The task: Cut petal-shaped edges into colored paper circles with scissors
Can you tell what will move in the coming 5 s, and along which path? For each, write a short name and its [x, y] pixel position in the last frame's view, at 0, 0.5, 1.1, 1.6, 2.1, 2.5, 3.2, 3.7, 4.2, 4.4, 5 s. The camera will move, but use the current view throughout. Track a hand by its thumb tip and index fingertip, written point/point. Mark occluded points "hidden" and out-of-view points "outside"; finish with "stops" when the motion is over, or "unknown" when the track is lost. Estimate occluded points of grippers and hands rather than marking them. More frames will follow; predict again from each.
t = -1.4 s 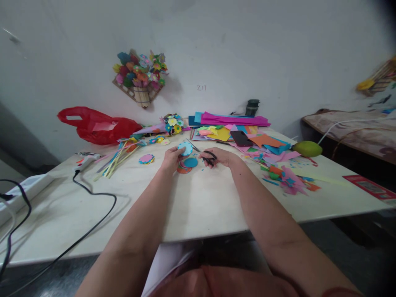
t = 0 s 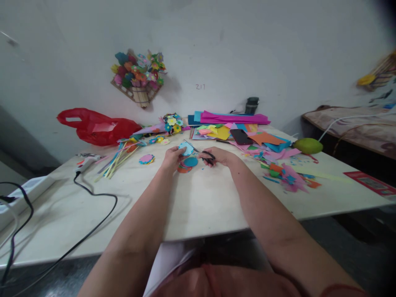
black-handled scissors: [203, 154] [203, 154] [203, 154] [203, 155] [203, 155] [203, 154] [202, 152] [202, 151] [202, 150] [200, 149] [196, 149]
right hand: [197, 155]/[199, 160] [197, 155]/[200, 160] [198, 157]/[200, 161] [198, 157]/[202, 161] [198, 157]/[200, 161] [198, 156]/[199, 160] [198, 154]/[199, 157] [199, 153]/[200, 156] [198, 152]/[199, 155] [196, 150]/[198, 154] [190, 148]/[194, 153]

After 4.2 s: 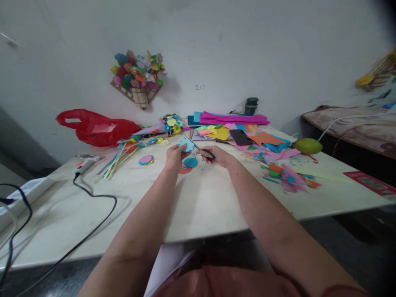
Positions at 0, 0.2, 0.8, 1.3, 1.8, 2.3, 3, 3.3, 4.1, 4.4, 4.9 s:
light blue paper flower: [187, 145] [187, 144] [186, 144] [185, 145] [185, 144] [186, 144] [193, 149] [196, 154] [192, 150] [189, 149] [187, 149]
black-handled scissors: [202, 151] [200, 150] [196, 149] [192, 151] [191, 151] [191, 152] [207, 143] [203, 145] [203, 144] [204, 145] [202, 150]
left hand: [189, 143]/[185, 145] [188, 141]/[185, 145] [187, 143]/[184, 147] [186, 144]/[183, 150] [187, 144]/[184, 151] [187, 144]/[185, 152] [194, 148]/[190, 151] [198, 152]/[193, 156] [196, 148]/[191, 151] [192, 146]/[189, 149] [190, 147]/[187, 148]
right hand: [198, 153]/[199, 156] [196, 151]/[198, 154] [190, 148]/[194, 154] [185, 149]/[191, 155] [183, 149]/[189, 155] [184, 151]/[185, 154] [199, 143]/[203, 142] [195, 148]/[199, 144] [194, 145]/[199, 142] [198, 150]/[200, 144] [199, 150]/[200, 155]

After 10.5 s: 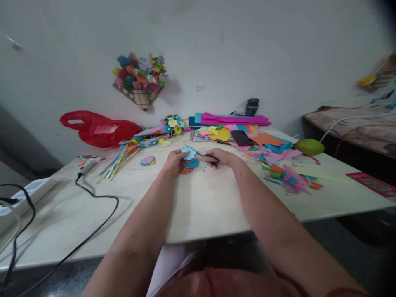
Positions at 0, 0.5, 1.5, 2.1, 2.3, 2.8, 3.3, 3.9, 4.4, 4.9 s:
light blue paper flower: [189, 153] [188, 153] [189, 153] [190, 154] [191, 155] [194, 155] [196, 154] [196, 154] [195, 154] [198, 157]
left hand: [191, 153]/[189, 152] [191, 153]/[189, 152] [191, 152]/[188, 151] [191, 152]/[187, 151] [191, 153]/[186, 153] [193, 153]/[186, 154] [194, 153]/[190, 154] [194, 152]/[190, 154] [194, 154]/[189, 155] [199, 156]/[192, 158]
right hand: [203, 160]/[206, 162] [203, 161]/[206, 162] [202, 159]/[205, 162] [200, 158]/[202, 161] [200, 158]/[202, 161] [199, 157]/[205, 160] [200, 156]/[205, 159] [199, 156]/[204, 159] [199, 156]/[203, 159] [200, 156]/[202, 149]

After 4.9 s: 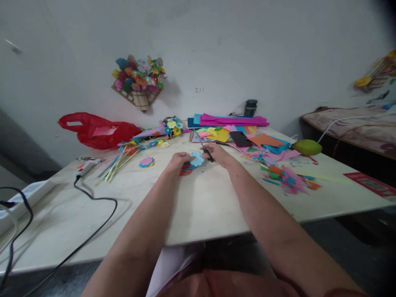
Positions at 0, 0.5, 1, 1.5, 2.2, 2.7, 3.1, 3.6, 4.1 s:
left hand: [198, 157]/[191, 159] [198, 156]/[191, 158] [199, 155]/[193, 157] [197, 154]/[192, 156] [193, 150]/[187, 152] stops
right hand: [199, 157]/[200, 150] [199, 156]/[199, 149] [198, 157]/[198, 149] [197, 153]/[197, 151] [195, 155]/[200, 160] stops

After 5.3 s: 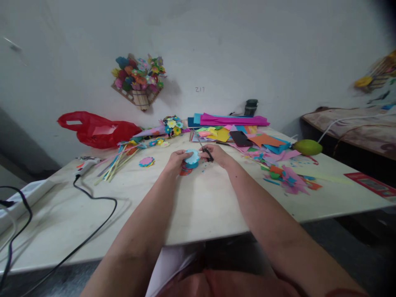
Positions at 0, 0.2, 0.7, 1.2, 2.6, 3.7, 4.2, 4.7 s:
light blue paper flower: [192, 158] [194, 159] [196, 161] [196, 158] [198, 159] [193, 154] [187, 149] [185, 148]
right hand: [197, 155]/[199, 152] [196, 152]/[200, 148] [198, 156]/[198, 149] [200, 153]/[200, 145] [201, 153]/[201, 146] [198, 154]/[200, 148] [197, 153]/[200, 155] [196, 156]/[201, 161]

